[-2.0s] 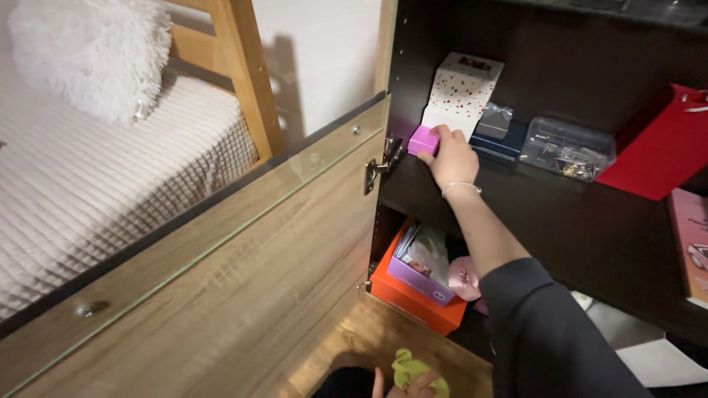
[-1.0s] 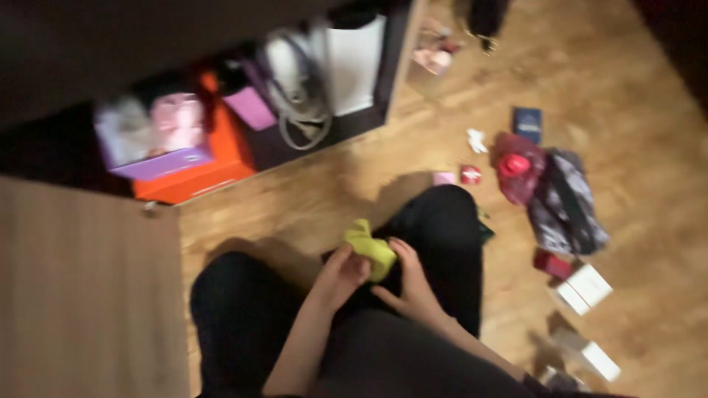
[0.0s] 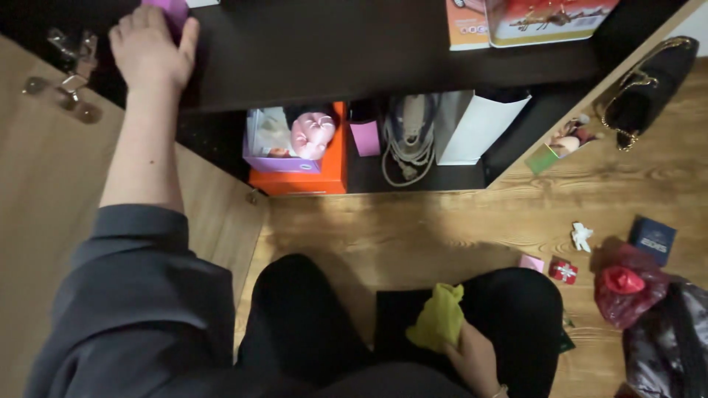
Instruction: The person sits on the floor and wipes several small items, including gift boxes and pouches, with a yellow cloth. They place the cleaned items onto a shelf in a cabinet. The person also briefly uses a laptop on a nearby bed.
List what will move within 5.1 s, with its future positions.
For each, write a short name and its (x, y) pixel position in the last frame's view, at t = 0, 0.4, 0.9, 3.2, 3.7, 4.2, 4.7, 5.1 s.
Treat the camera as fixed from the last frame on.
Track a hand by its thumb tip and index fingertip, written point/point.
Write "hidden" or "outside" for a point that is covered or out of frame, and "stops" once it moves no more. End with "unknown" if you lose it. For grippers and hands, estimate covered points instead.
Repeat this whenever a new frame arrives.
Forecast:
small magenta box: (167, 10) (151, 23) (151, 23) (151, 23) (151, 23) (151, 23) hidden hidden
yellow cloth: (438, 318) (437, 291) (401, 317) hidden hidden hidden (392, 290) (386, 294)
small pale pink box: (532, 263) (532, 263) (532, 263) outside hidden hidden hidden hidden
left hand: (190, 27)/(153, 7) (321, 186)/(310, 154) (390, 343)/(395, 321) outside outside outside (384, 316)/(375, 276) (372, 313)/(375, 280)
right hand: (445, 341)/(450, 317) (424, 315)/(435, 288) (543, 268)/(544, 251) unknown

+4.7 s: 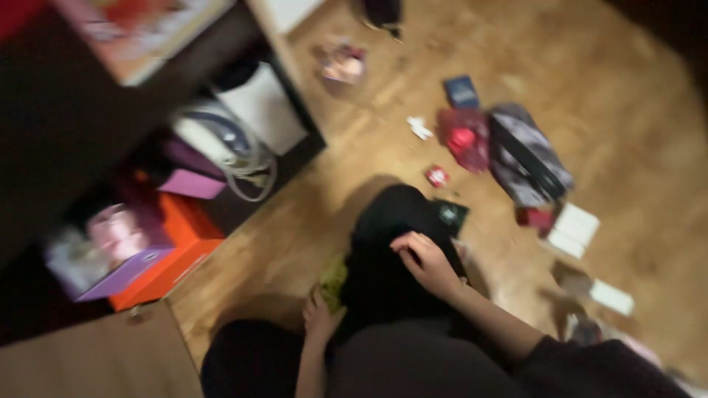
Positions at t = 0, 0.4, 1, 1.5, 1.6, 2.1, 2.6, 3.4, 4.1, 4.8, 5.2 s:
yellow cloth: (332, 282) (334, 287) (334, 284) (333, 283) (330, 280) (323, 294) (332, 305) (261, 335) (262, 339) (261, 355) (296, 309)
dark red ring box: (537, 218) (537, 218) (537, 218) (537, 218) (532, 220) (404, 269) (275, 310) (291, 317) (305, 323) (288, 318) (275, 315)
left hand: (344, 305)/(314, 282) (336, 310)/(319, 284) (337, 306)/(319, 283) (333, 302)/(321, 292) (327, 297)/(314, 284) (362, 283)/(370, 254) (252, 331)/(259, 298) (261, 326)/(282, 289) (278, 315)/(287, 294) (266, 331)/(282, 301) (244, 347)/(239, 308)
right hand: (404, 252)/(399, 248) (492, 345)/(486, 324) (473, 265)/(470, 255) (536, 236)/(563, 220) (526, 231)/(552, 209) (402, 285)/(407, 263) (328, 305)/(311, 279) (281, 387)/(270, 377) (263, 340)/(253, 325) outside/(286, 391) (318, 317)/(319, 268)

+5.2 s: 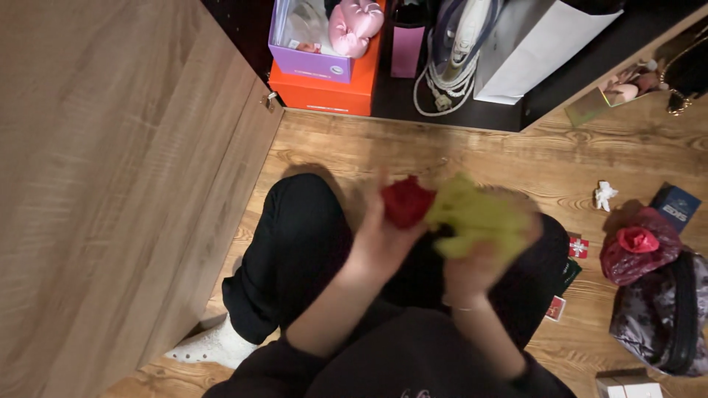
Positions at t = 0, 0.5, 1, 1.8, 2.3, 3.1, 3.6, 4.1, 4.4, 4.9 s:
yellow cloth: (476, 217) (484, 217) (439, 223) (409, 229) (373, 238) hidden hidden hidden hidden (418, 227)
dark red ring box: (406, 202) (416, 207) (410, 199) (390, 202) (356, 181) outside outside outside outside hidden
left hand: (371, 198)/(387, 170) (405, 218)/(405, 191) (400, 209)/(402, 187) (380, 221)/(378, 180) (358, 195)/(351, 152) (322, 169)/(336, 144) unknown
right hand: (493, 240)/(518, 207) (482, 220)/(506, 199) (427, 232)/(448, 220) (399, 227)/(406, 185) (359, 207)/(348, 183) outside outside outside outside (538, 274)/(537, 269)

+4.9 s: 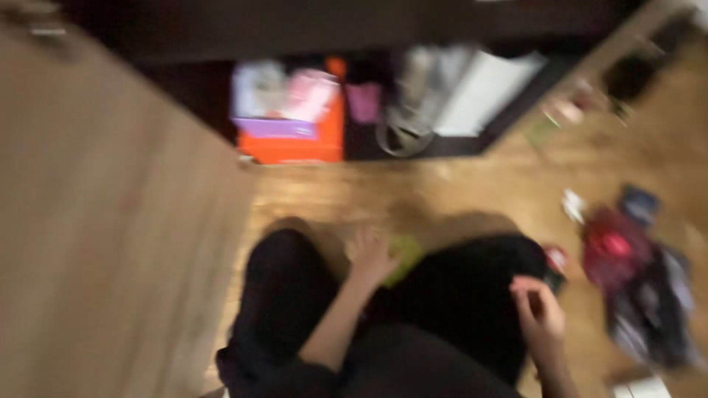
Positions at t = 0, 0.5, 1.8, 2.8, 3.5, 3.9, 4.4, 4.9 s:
yellow cloth: (402, 259) (394, 259) (440, 265) (388, 330) (459, 286) (425, 291) (431, 284) (438, 287)
small red gift box with white bow: (554, 260) (554, 260) (392, 242) (397, 250) (391, 231) (419, 242) (406, 245) (396, 242)
left hand: (401, 255)/(385, 225) (398, 256)/(385, 231) (396, 250)/(407, 238) (381, 250)/(410, 244) (368, 238)/(400, 226) (432, 275)/(427, 247) (412, 271)/(410, 243) (412, 276)/(366, 213)
right hand: (520, 290)/(518, 284) (560, 278)/(581, 268) (454, 270)/(452, 242) (416, 312)/(399, 299) (500, 252)/(485, 236) (449, 254)/(427, 237) (436, 269)/(423, 254) (459, 277)/(447, 255)

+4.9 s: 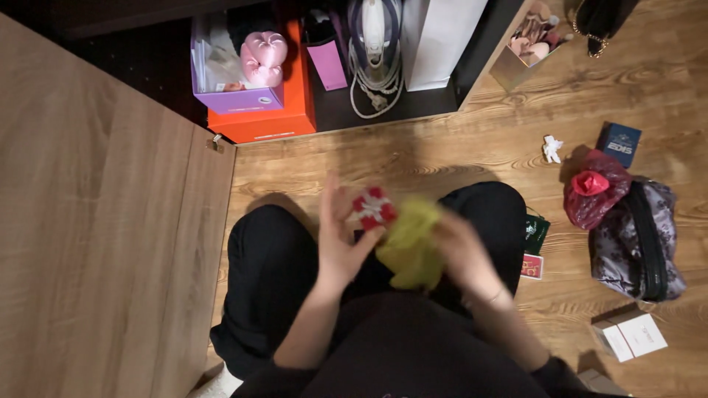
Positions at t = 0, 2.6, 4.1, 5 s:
yellow cloth: (413, 243) (506, 162) stops
small red gift box with white bow: (374, 208) (245, 71) outside outside
left hand: (382, 233)/(331, 176) (240, 82)/(232, 59) (181, 102)/(185, 83) (182, 92)/(189, 83)
right hand: (433, 231)/(420, 211) (482, 191)/(488, 177) outside outside

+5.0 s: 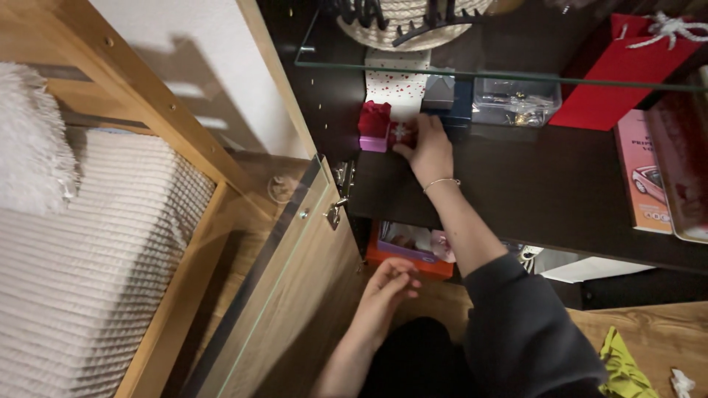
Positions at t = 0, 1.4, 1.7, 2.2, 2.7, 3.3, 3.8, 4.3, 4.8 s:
left hand: (405, 275)/(410, 268) (401, 276)/(406, 272) (415, 282)/(418, 279) (429, 223)/(445, 206) (424, 163)/(406, 139) (419, 162)/(408, 130) outside/(502, 393) outside outside
right hand: (398, 148)/(412, 125) (401, 147)/(421, 128) (457, 247)/(464, 238) outside outside/(539, 397) outside outside outside outside

